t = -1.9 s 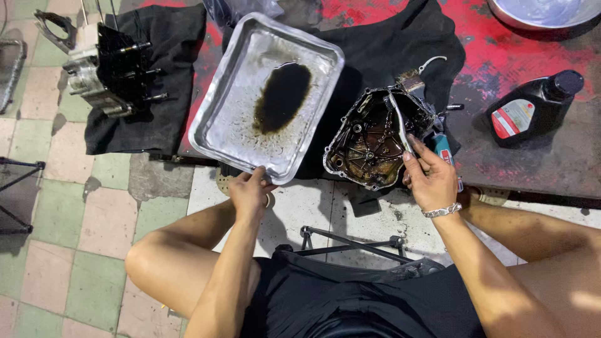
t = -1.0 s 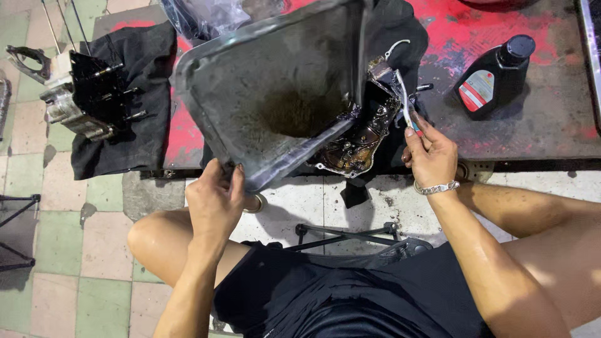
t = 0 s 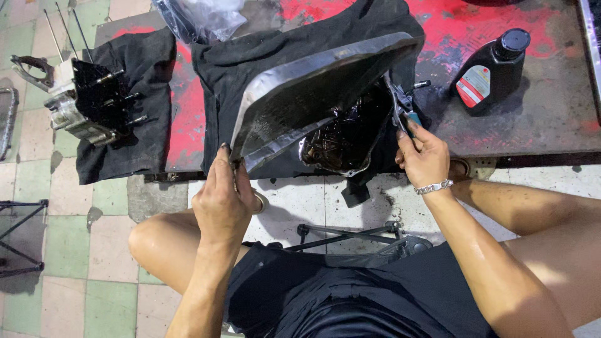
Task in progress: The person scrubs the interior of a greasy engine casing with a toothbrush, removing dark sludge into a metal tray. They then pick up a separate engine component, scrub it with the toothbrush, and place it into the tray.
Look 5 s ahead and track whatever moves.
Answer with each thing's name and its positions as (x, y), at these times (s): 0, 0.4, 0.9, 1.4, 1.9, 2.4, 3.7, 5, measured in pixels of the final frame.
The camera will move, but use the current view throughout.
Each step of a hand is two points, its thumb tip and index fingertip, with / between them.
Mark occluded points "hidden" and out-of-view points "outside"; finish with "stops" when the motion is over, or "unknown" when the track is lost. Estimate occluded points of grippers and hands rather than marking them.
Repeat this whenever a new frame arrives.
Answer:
rectangular metal tray: (312, 96) (255, 98) (249, 121) stops
greasy engine casing cover: (349, 131) (349, 131) (349, 131) (338, 119) (352, 110) (338, 120) (196, 89) (206, 109)
white toothbrush: (395, 105) (391, 111) (382, 112) (391, 105) (407, 112) (403, 113) (330, 128) (340, 130)
left hand: (239, 165)/(225, 146) (217, 167)/(208, 176) (239, 174)/(241, 174) (301, 159)/(309, 161) (320, 128)/(317, 143) (312, 169)/(314, 163) (216, 118)/(180, 102) (200, 112)/(165, 112)
right hand: (398, 134)/(401, 120) (395, 137)/(398, 123) (389, 140)/(392, 125) (395, 135)/(391, 137) (412, 130)/(404, 134) (408, 132)/(398, 129) (348, 150)/(342, 159) (353, 150)/(348, 160)

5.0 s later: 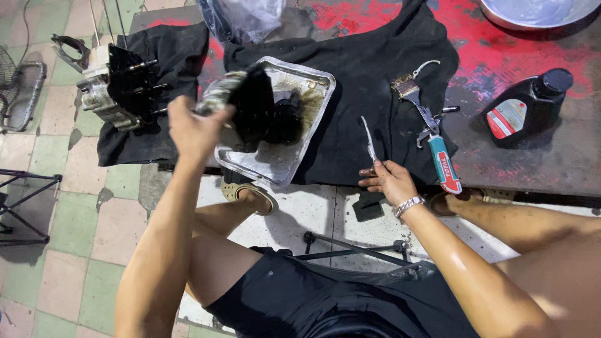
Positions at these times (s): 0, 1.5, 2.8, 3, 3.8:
greasy engine casing cover: (240, 107) (358, 137) stops
white toothbrush: (369, 141) (399, 156) stops
left hand: (229, 107)/(194, 104) (311, 183)/(318, 188) (374, 194)/(400, 204) (367, 196)/(401, 210) (383, 208)/(382, 217)
right hand: (377, 161)/(370, 170) (384, 217)/(396, 217) (392, 191)/(414, 195) (400, 191)/(408, 199) (427, 180)/(441, 199)

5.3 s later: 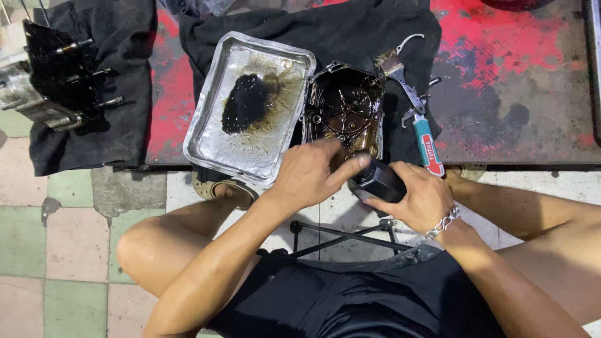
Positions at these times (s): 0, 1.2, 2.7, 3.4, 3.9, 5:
greasy engine casing cover: (344, 111) (344, 111) (344, 111) (344, 111) (344, 111) (340, 123)
white toothbrush: (380, 136) (380, 136) (380, 136) (380, 136) (380, 136) (393, 114)
black oil bottle with red label: (379, 180) (400, 151) (382, 151) (385, 160) (443, 124) (495, 82)
left hand: (364, 166)/(339, 160) (323, 112)/(299, 129) (366, 132)/(336, 131) (360, 165)/(359, 136) (354, 145)/(338, 131) (311, 174)/(306, 151)
right hand: (368, 200)/(389, 171) (394, 168)/(420, 136) (380, 170)/(396, 127) (384, 183)/(395, 140) (433, 145)/(458, 107) (385, 141)/(388, 133)

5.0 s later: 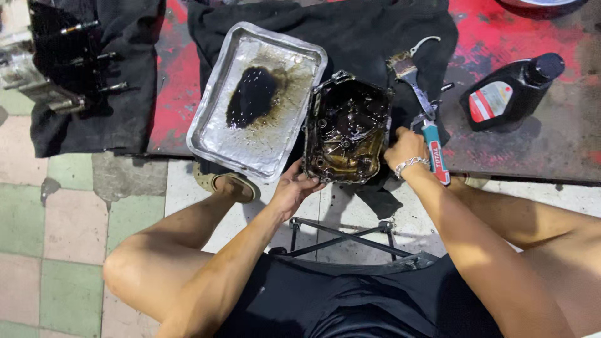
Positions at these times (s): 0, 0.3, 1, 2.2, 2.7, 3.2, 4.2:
greasy engine casing cover: (348, 129) (349, 124) (362, 107) (357, 98) (365, 113) (363, 110) (366, 120)
white toothbrush: (403, 121) (406, 116) (423, 118) (433, 116) (420, 135) (419, 129) (401, 41)
left hand: (316, 179)/(311, 154) (316, 178)/(309, 153) (311, 160)/(306, 126) (317, 142)/(325, 143) (330, 162)/(329, 153) (335, 169)/(330, 155) (316, 118)/(313, 87)
right hand: (393, 149)/(397, 140) (398, 133)/(393, 133) (412, 131)/(402, 130) (417, 119)/(411, 130) (411, 134)/(397, 137) (404, 143)/(399, 145) (382, 110)/(415, 79)

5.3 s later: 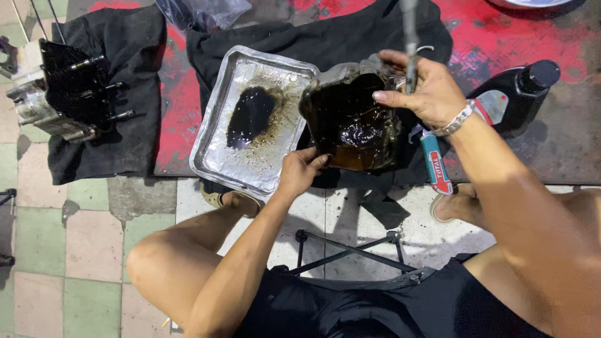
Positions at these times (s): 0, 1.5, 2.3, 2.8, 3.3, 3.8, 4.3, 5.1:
greasy engine casing cover: (351, 116) (339, 108) (341, 98) (340, 99) (337, 96) stops
white toothbrush: (410, 42) (372, 150) (351, 149) (355, 156) (331, 148) (341, 166) (333, 156) (339, 146)
left hand: (328, 156)/(326, 149) (320, 106)/(293, 73) (329, 108)/(299, 67) (328, 107)/(297, 67) (326, 108)/(298, 69) (320, 100)/(298, 66) (315, 95)/(297, 67) (314, 90)/(301, 60)
right hand: (379, 101)/(382, 57) (394, 167)/(396, 154) (362, 160)/(361, 155) (371, 171)/(365, 162) (345, 174)/(341, 161) (352, 194)/(349, 176) (342, 182)/(340, 164) (352, 178)/(350, 160)

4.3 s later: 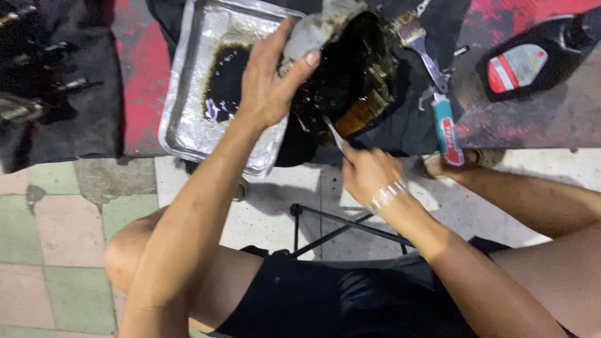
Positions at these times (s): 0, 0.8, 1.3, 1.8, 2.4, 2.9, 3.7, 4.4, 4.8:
greasy engine casing cover: (340, 71) (339, 67) (343, 63) (335, 64) (340, 59) (342, 54) (333, 57) (343, 57) (345, 57)
white toothbrush: (334, 133) (341, 121) (355, 132) (350, 120) (349, 136) (346, 114) (359, 106) (369, 117) (359, 114)
left hand: (314, 60)/(287, 21) (313, 54)/(292, 11) (324, 49)/(297, 1) (305, 68)/(318, 31) (312, 61)/(329, 28) (316, 55)/(331, 19) (307, 43)/(322, 8) (318, 50)/(335, 13) (315, 47)/(333, 13)
right hand: (346, 163)/(341, 141) (357, 159)/(353, 136) (371, 170)/(366, 145) (362, 150)/(358, 129) (365, 169)/(362, 144) (360, 146)/(358, 126) (378, 143)/(375, 120) (380, 145)/(377, 126) (370, 153)/(368, 132)

